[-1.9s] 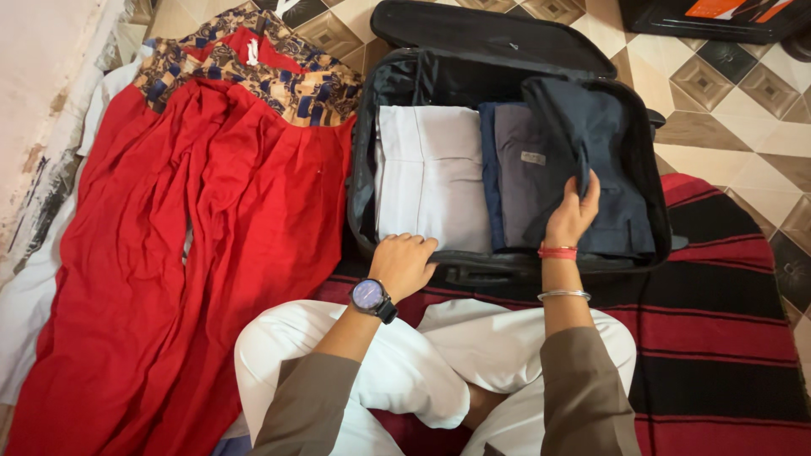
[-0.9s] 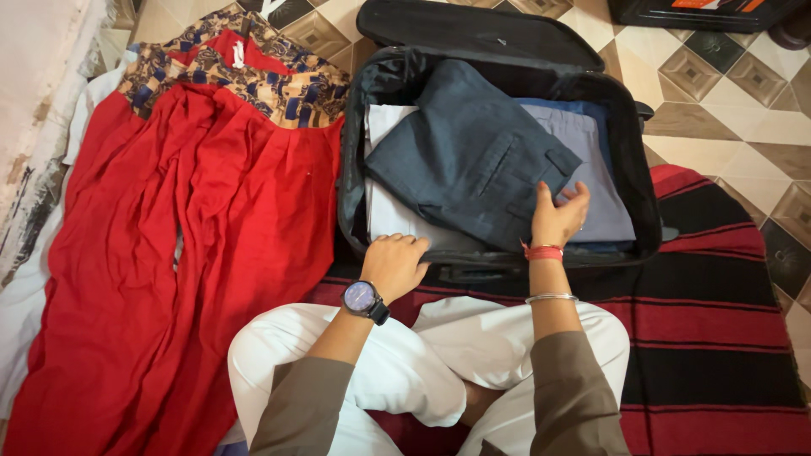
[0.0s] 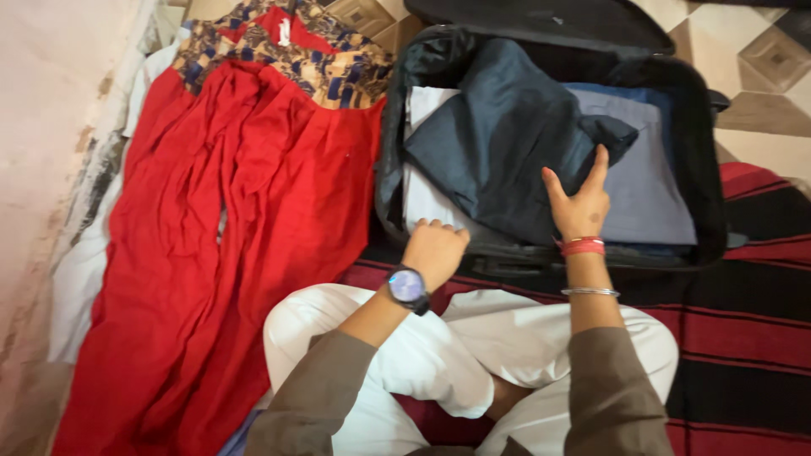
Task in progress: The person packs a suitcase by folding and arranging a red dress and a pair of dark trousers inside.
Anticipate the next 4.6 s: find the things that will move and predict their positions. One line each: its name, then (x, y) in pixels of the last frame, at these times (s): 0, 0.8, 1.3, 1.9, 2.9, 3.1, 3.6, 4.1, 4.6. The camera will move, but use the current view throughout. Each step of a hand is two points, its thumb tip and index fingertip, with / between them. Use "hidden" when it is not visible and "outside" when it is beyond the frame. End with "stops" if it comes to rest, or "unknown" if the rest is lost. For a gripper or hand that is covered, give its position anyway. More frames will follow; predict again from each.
dark blue-grey trousers: (513, 139) (516, 139) (514, 135) (462, 139) (463, 156) (457, 162) (489, 159) (497, 162) (497, 163)
left hand: (460, 246)/(455, 242) (459, 243)/(452, 239) (492, 254)/(482, 204) (464, 196)/(443, 174) (442, 193)/(440, 156) (416, 182)/(412, 141) (312, 160)/(294, 131) (358, 188)/(343, 227) (355, 163)/(363, 169)
right hand: (544, 172)/(606, 145) (548, 178)/(615, 152) (537, 183)/(593, 140) (485, 217)/(493, 191) (542, 189)/(530, 162) (604, 146)/(593, 113) (760, 178)/(793, 160) (587, 196)/(596, 192) (554, 226)/(582, 187)

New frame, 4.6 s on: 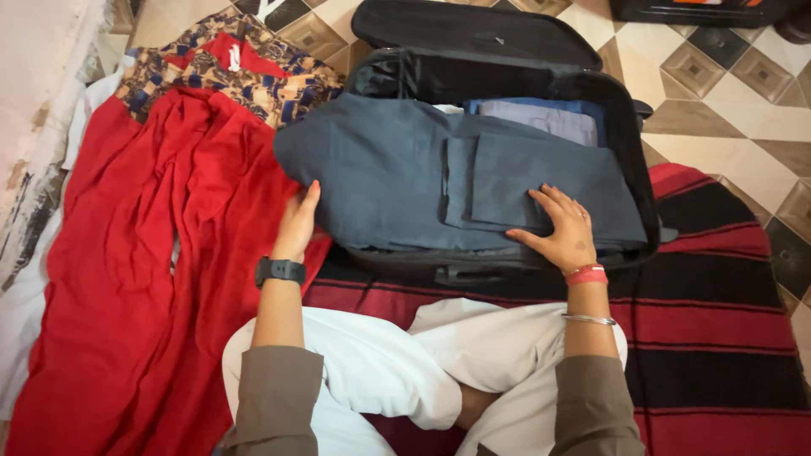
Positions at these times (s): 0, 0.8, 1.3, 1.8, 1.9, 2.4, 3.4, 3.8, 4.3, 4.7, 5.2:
dark blue-grey trousers: (454, 175) (456, 176) (454, 176) (448, 176) (443, 176) (416, 175) (417, 173) (416, 176) (445, 181) stops
left hand: (313, 183)/(323, 187) (317, 201)/(308, 220) (324, 190)/(304, 161) (308, 188)/(290, 166) (293, 183)/(270, 164) (237, 180)/(193, 162) (382, 215)/(375, 192) (376, 213)/(373, 195) stops
right hand: (511, 233)/(534, 193) (529, 216)/(530, 200) (535, 212)/(536, 203) (522, 225)/(536, 201) (523, 223)/(539, 199) (516, 228)/(536, 199) (562, 209)/(590, 189) (562, 205)/(566, 178) (668, 211)/(675, 195) (622, 217)/(671, 195) (617, 217)/(638, 190)

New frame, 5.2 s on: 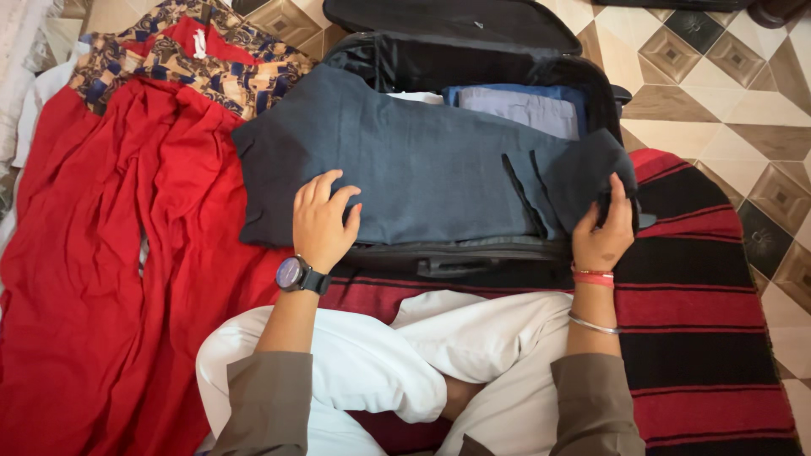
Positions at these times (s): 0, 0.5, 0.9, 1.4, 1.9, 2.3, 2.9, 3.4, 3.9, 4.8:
dark blue-grey trousers: (435, 171) (437, 170) (439, 170) (437, 170) (437, 172) (452, 172) (451, 172) (443, 170) (444, 170) (434, 165)
left hand: (357, 206)/(354, 191) (357, 204)/(355, 187) (358, 206)/(354, 191) (358, 206)/(354, 191) (359, 207)/(355, 192) (360, 207)/(356, 191) (359, 207)/(355, 191) (357, 207)/(354, 192) (299, 188)/(289, 179) (253, 182)/(235, 180)
right hand: (601, 203)/(621, 175) (655, 201)/(697, 200) (623, 219)/(659, 195) (601, 208)/(602, 194) (586, 204)/(593, 214) (690, 216)/(688, 192) (645, 195)/(705, 194) (615, 186)/(615, 179) (600, 192)/(603, 188) (573, 193)/(625, 183)

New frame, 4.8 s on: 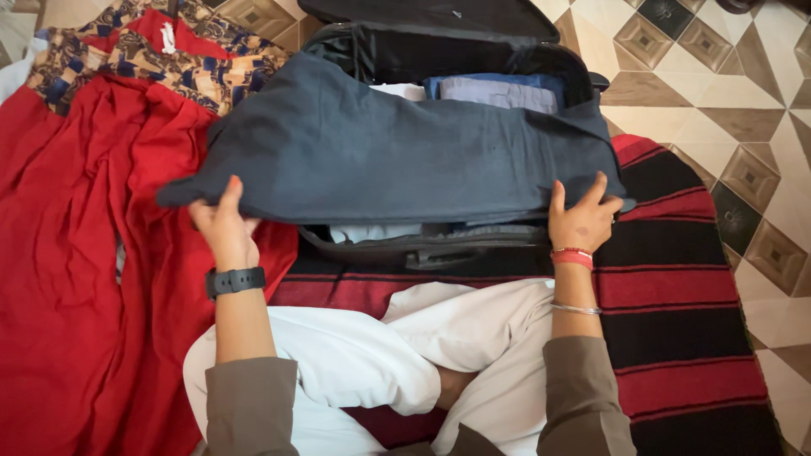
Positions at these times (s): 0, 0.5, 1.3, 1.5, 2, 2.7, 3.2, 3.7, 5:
dark blue-grey trousers: (418, 158) (396, 158) (391, 161) (396, 165) (397, 190) (446, 172) (412, 177) (406, 176) (371, 223)
left hand: (231, 180)/(212, 178) (180, 190)/(145, 190) (197, 187)/(212, 177) (203, 186)/(214, 173) (150, 189)/(167, 167) (243, 183)/(237, 153) (259, 190)/(251, 174) (229, 193)/(233, 171) (160, 200)/(170, 172)
right hand: (556, 184)/(605, 173) (570, 182)/(605, 171) (581, 174)/(606, 169) (589, 171)/(610, 158) (722, 186)/(716, 183) (695, 234)/(724, 228) (555, 220)/(570, 205) (474, 227)/(475, 225) (440, 273)/(450, 287)

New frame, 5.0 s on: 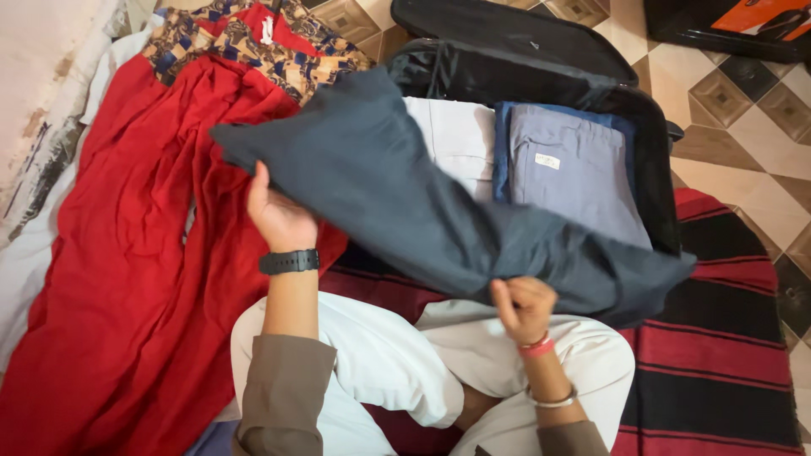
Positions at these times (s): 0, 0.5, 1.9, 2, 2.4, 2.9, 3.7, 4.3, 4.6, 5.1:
dark blue-grey trousers: (437, 222) (418, 226) (457, 232) (456, 232) (456, 238) (476, 241) (488, 178) stops
left hand: (259, 167)/(270, 145) (294, 167)/(290, 151) (469, 303)/(481, 274) (471, 300)/(480, 274) (464, 283)/(467, 258) (369, 212)/(369, 199) (411, 208)/(410, 199) (425, 219)/(400, 227) (425, 206)/(410, 215) (414, 197)/(400, 212)
right hand: (492, 281)/(499, 297) (434, 304)/(440, 294) (488, 290)/(505, 259) (494, 290)/(505, 261) (489, 287)/(488, 264) (578, 272)/(566, 249) (573, 226)/(577, 225) (559, 241)/(571, 239) (560, 243)/(573, 241) (591, 237)/(597, 227)

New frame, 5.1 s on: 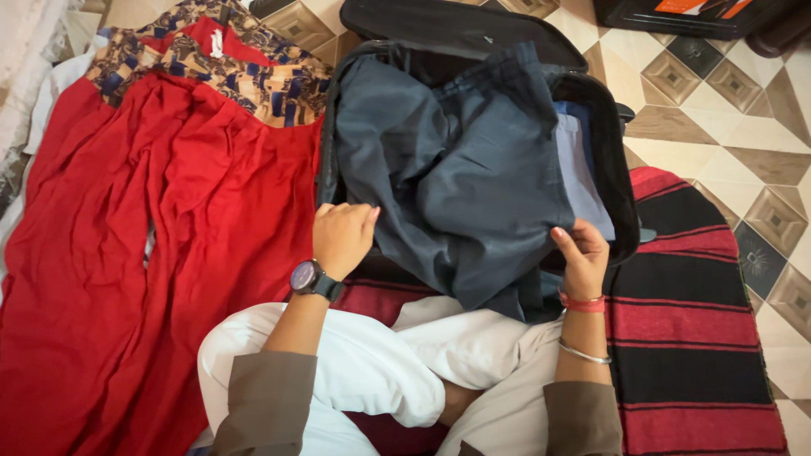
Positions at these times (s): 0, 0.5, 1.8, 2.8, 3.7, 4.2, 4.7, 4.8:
dark blue-grey trousers: (450, 177) (461, 174) (445, 182) (444, 181) (446, 179) (455, 180) (458, 186) (464, 187)
left hand: (376, 209)/(364, 225) (258, 169)/(273, 169) (278, 185)/(293, 181) (388, 217)/(395, 207) (511, 275)/(513, 261) (459, 250)/(474, 241) (481, 269)/(480, 247) (486, 250)/(491, 235)
right hand: (557, 232)/(561, 222) (595, 230)/(609, 208) (590, 222)/(602, 207) (601, 237)/(619, 217) (561, 266)/(571, 222) (611, 262)/(628, 239) (622, 253)/(643, 243) (640, 246)/(660, 235)

